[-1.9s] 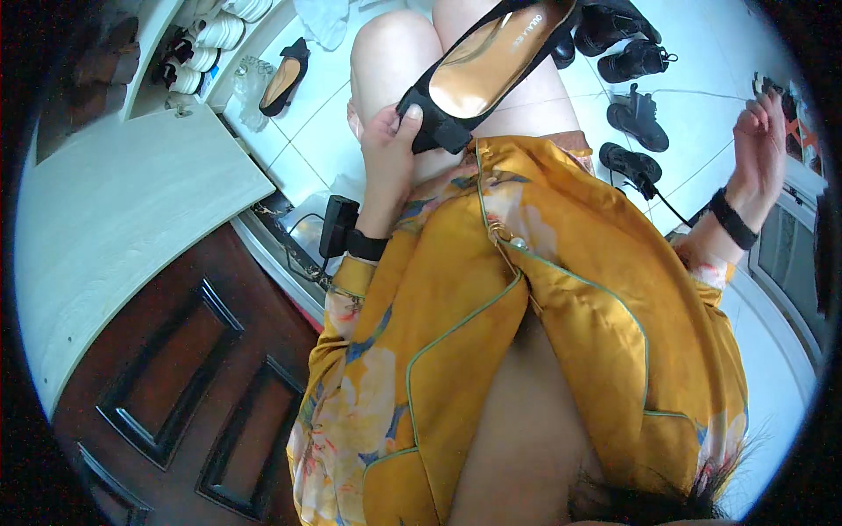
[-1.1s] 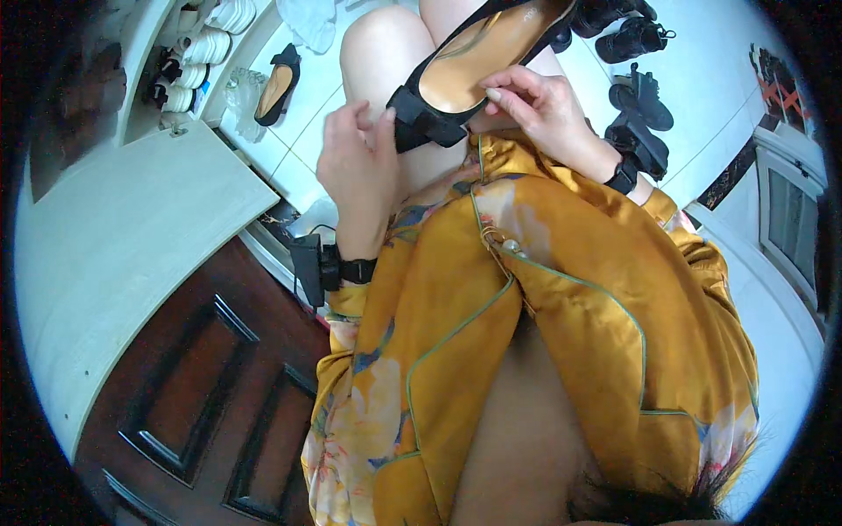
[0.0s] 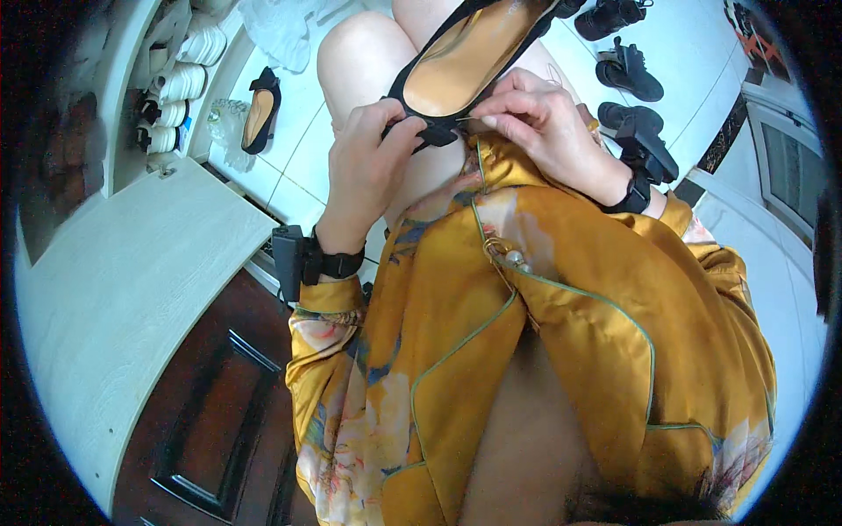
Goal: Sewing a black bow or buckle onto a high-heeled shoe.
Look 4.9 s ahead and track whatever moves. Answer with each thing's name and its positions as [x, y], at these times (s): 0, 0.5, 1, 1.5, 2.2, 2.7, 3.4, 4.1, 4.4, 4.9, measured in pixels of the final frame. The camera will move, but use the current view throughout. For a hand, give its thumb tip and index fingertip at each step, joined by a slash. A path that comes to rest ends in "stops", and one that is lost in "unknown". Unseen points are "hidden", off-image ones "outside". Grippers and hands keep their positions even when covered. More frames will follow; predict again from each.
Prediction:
black high-heeled shoe with bow: [467, 59] [471, 68] [470, 71] [482, 67] [482, 64] [481, 63] [484, 61] [481, 65] [481, 67] [475, 69]
sewing needle with black thread: [464, 118] [455, 130] [450, 135] [450, 140] [447, 140] [448, 139] [441, 127] [454, 129] [450, 132] [444, 132]
right hand: [493, 113]/[482, 107] [476, 135]/[473, 133] [475, 137]/[469, 133] [472, 143]/[467, 140] [473, 144]/[468, 142] [472, 142]/[465, 139] [454, 127]/[458, 123] [473, 134]/[476, 132] [473, 135]/[474, 134] [458, 139]/[462, 136]

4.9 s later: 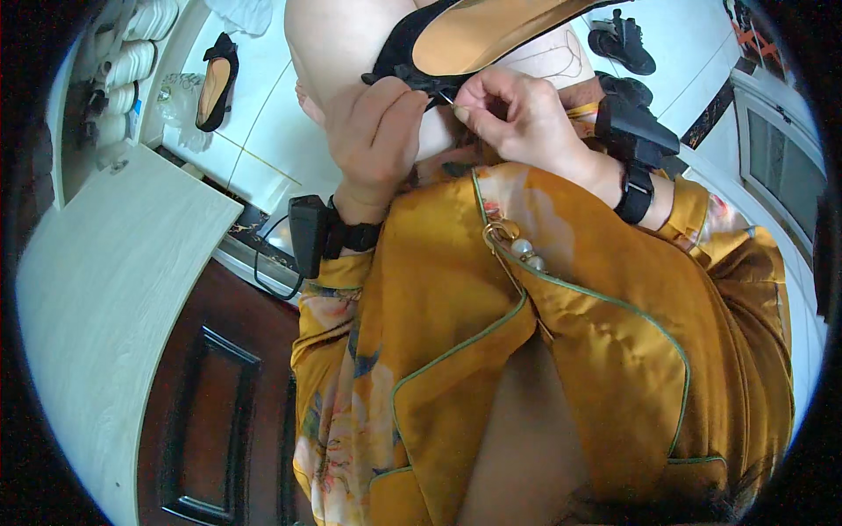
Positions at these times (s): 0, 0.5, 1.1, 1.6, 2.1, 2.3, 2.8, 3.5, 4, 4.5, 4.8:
black high-heeled shoe with bow: [493, 29] [499, 24] [504, 24] [502, 25] [511, 26] [507, 25] outside [493, 11] [498, 16] [495, 19] [499, 24]
left hand: [417, 102]/[422, 94] [420, 105]/[423, 97] [420, 105]/[424, 95] [421, 106]/[426, 98] [422, 109]/[430, 99] [410, 112]/[422, 101] [395, 95]/[395, 93] [402, 100]/[408, 91] [402, 103]/[407, 94] [402, 106]/[409, 96] [407, 114]/[415, 98]
right hand: [465, 109]/[469, 106] [470, 102]/[476, 97] [478, 114]/[481, 110] [472, 103]/[476, 100] [470, 100]/[479, 95] [474, 92]/[482, 78] [419, 71]/[425, 70] [456, 94]/[468, 91] [472, 91]/[464, 83] [469, 86]/[467, 79] [462, 92]/[465, 86]

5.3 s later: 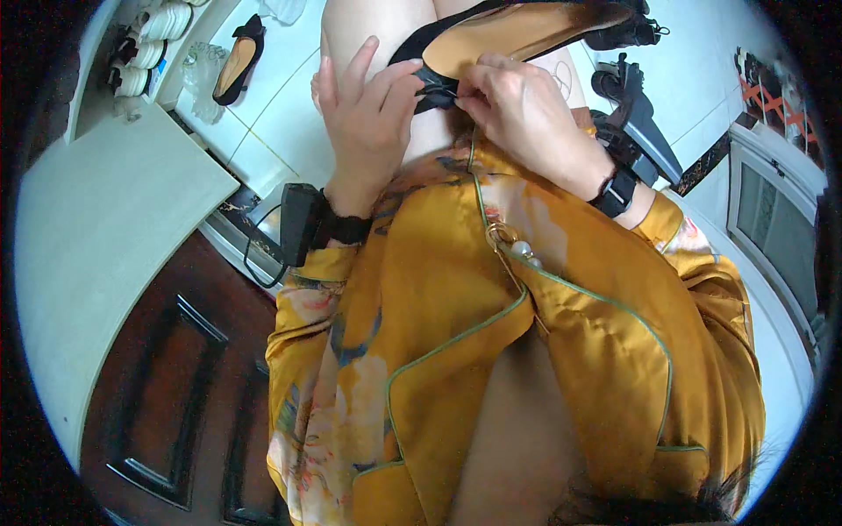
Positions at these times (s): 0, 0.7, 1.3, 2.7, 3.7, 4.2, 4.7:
sewing needle with black thread: hidden hidden [451, 101] [435, 90] [449, 102] [457, 108] [455, 109]
right hand: [471, 96]/[476, 89] [466, 89]/[470, 77] [438, 78]/[450, 92] [455, 109]/[451, 88] [466, 107]/[473, 93] [474, 110]/[474, 99] [471, 114]/[478, 99]

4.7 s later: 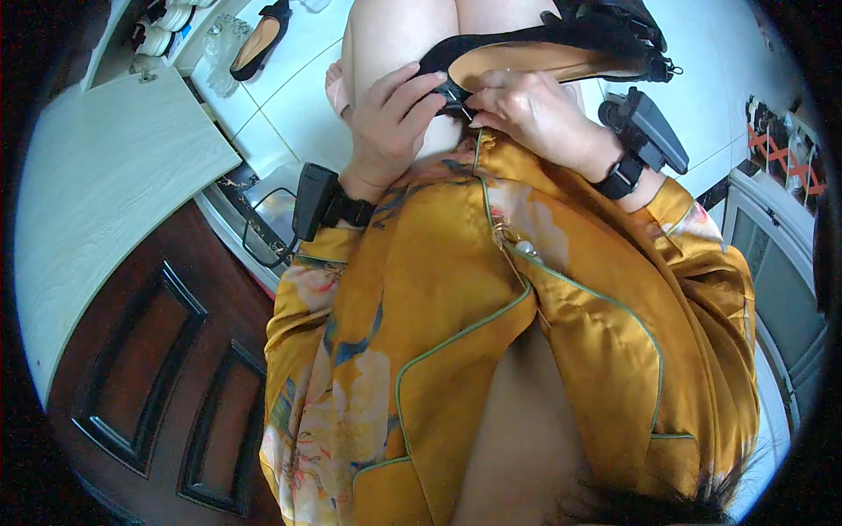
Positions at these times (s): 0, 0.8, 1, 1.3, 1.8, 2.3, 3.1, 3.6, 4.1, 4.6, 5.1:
black high-heeled shoe with bow: [533, 57] [521, 59] [524, 60] [533, 59] [521, 54] [523, 57] [546, 64] [511, 67] [505, 65] [458, 81] [421, 54]
sewing needle with black thread: [466, 114] [452, 102] [451, 99] [442, 95] hidden hidden hidden hidden hidden hidden hidden
left hand: [426, 105]/[436, 99] [421, 104]/[428, 100] [425, 106]/[432, 102] [427, 109]/[434, 105] [419, 104]/[428, 98] [416, 103]/[423, 95] [434, 109]/[436, 98] [436, 108]/[429, 92] [433, 94]/[398, 65] [391, 107]/[372, 83] [246, 38]/[259, 25]
right hand: [481, 122]/[489, 109] [468, 111]/[474, 106] [468, 112]/[479, 110] [453, 88]/[455, 87] [446, 93]/[451, 88] [440, 86]/[447, 86] [417, 45]/[423, 38] unknown

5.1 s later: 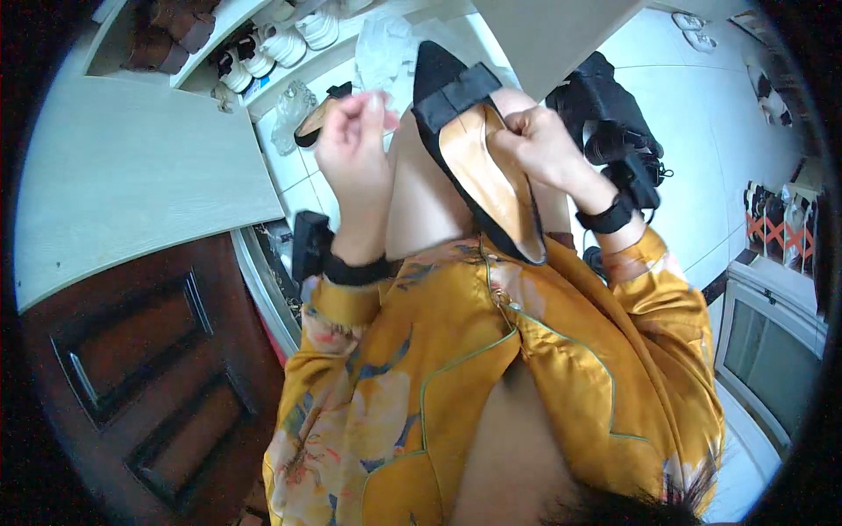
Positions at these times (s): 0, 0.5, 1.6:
black high-heeled shoe with bow: [476, 151] [455, 176] [465, 179]
left hand: [373, 100]/[378, 94] [437, 136]/[405, 95] [405, 117]/[404, 114]
right hand: [500, 135]/[513, 148] [471, 157]/[484, 164] [437, 100]/[447, 111]

